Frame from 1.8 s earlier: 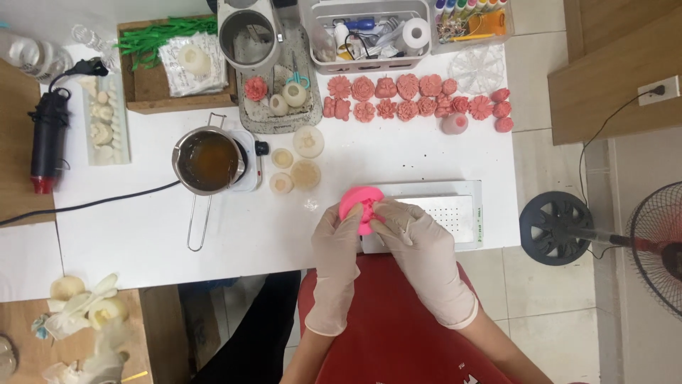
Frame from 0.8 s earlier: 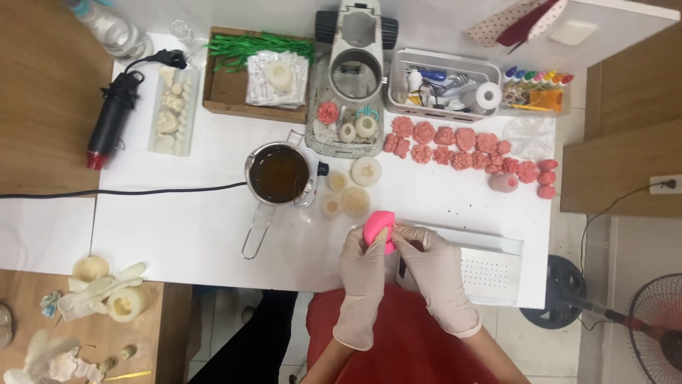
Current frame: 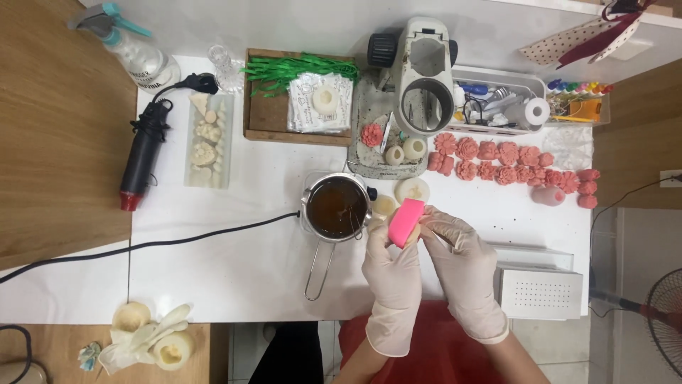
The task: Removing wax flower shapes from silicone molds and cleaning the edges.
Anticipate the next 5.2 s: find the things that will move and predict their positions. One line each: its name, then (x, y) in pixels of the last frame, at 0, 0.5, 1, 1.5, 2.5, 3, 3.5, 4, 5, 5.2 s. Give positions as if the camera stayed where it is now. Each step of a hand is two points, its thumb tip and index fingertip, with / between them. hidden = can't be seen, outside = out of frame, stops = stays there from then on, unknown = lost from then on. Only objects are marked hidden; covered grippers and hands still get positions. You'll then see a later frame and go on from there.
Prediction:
round pink silicone mold: (405, 222) (323, 209) (272, 224) (272, 225) (310, 224) (332, 234) (363, 271) (448, 299) (225, 353) (207, 317)
left hand: (415, 230)/(396, 218) (322, 216)/(311, 205) (268, 229)/(263, 225) (265, 226)/(246, 211) (297, 219)/(290, 205) (318, 227)/(325, 218) (345, 257)/(355, 252) (438, 289)/(418, 279) (178, 370)/(189, 342) (178, 313)/(170, 300)
right hand: (424, 229)/(430, 217) (397, 184)/(390, 182) (374, 130)/(381, 129) (374, 131)/(376, 124) (331, 232)/(327, 215) (342, 249)/(350, 226) (379, 286)/(383, 269) (472, 307)/(468, 295) (401, 208)/(401, 203) (392, 179)/(399, 178)

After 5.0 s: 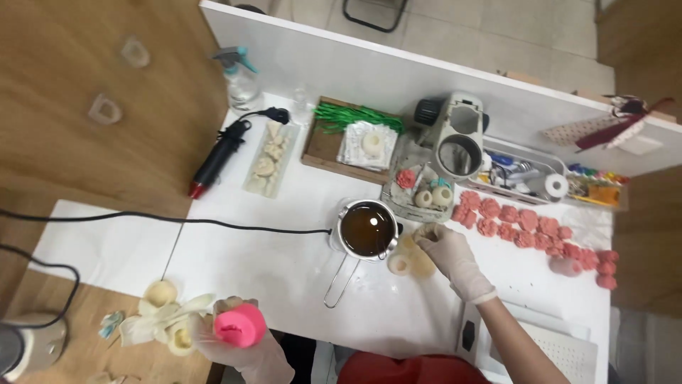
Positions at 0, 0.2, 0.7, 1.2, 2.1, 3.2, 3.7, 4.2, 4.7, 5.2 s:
round pink silicone mold: (239, 325) (238, 282) (264, 257) (266, 240) (279, 230) (482, 338) (572, 359) (444, 278) (392, 242) (404, 242)
left hand: (199, 324)/(211, 308) (219, 268)/(211, 260) (240, 232)/(267, 238) (237, 220)/(269, 221) (268, 240)/(268, 217) (451, 336)/(450, 313) (544, 371)/(524, 321) (434, 300)/(418, 258) (374, 251)/(372, 220) (395, 239)/(389, 221)
right hand: (419, 240)/(419, 237) (414, 215)/(421, 217) (410, 171)/(422, 174) (403, 165)/(414, 168) (438, 227)/(433, 226) (508, 368)/(513, 328) outside/(627, 363) (455, 297)/(441, 269) (405, 261)/(399, 237) (420, 243)/(414, 234)

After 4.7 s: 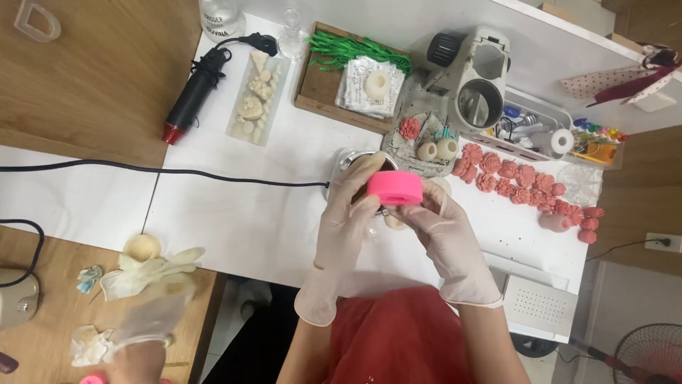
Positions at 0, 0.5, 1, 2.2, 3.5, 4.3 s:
round pink silicone mold: (394, 189) (403, 190) (411, 194) (456, 269) (537, 286) (532, 298)
left hand: (375, 199)/(373, 164) (396, 186)/(389, 167) (358, 162)/(401, 148) (313, 208)/(346, 218) (477, 302)/(451, 302) (447, 264)/(427, 269)
right hand: (407, 210)/(401, 184) (419, 191)/(413, 182) (431, 182)/(423, 175) (456, 278)/(453, 269) (522, 301)/(532, 259) (509, 298)/(534, 271)

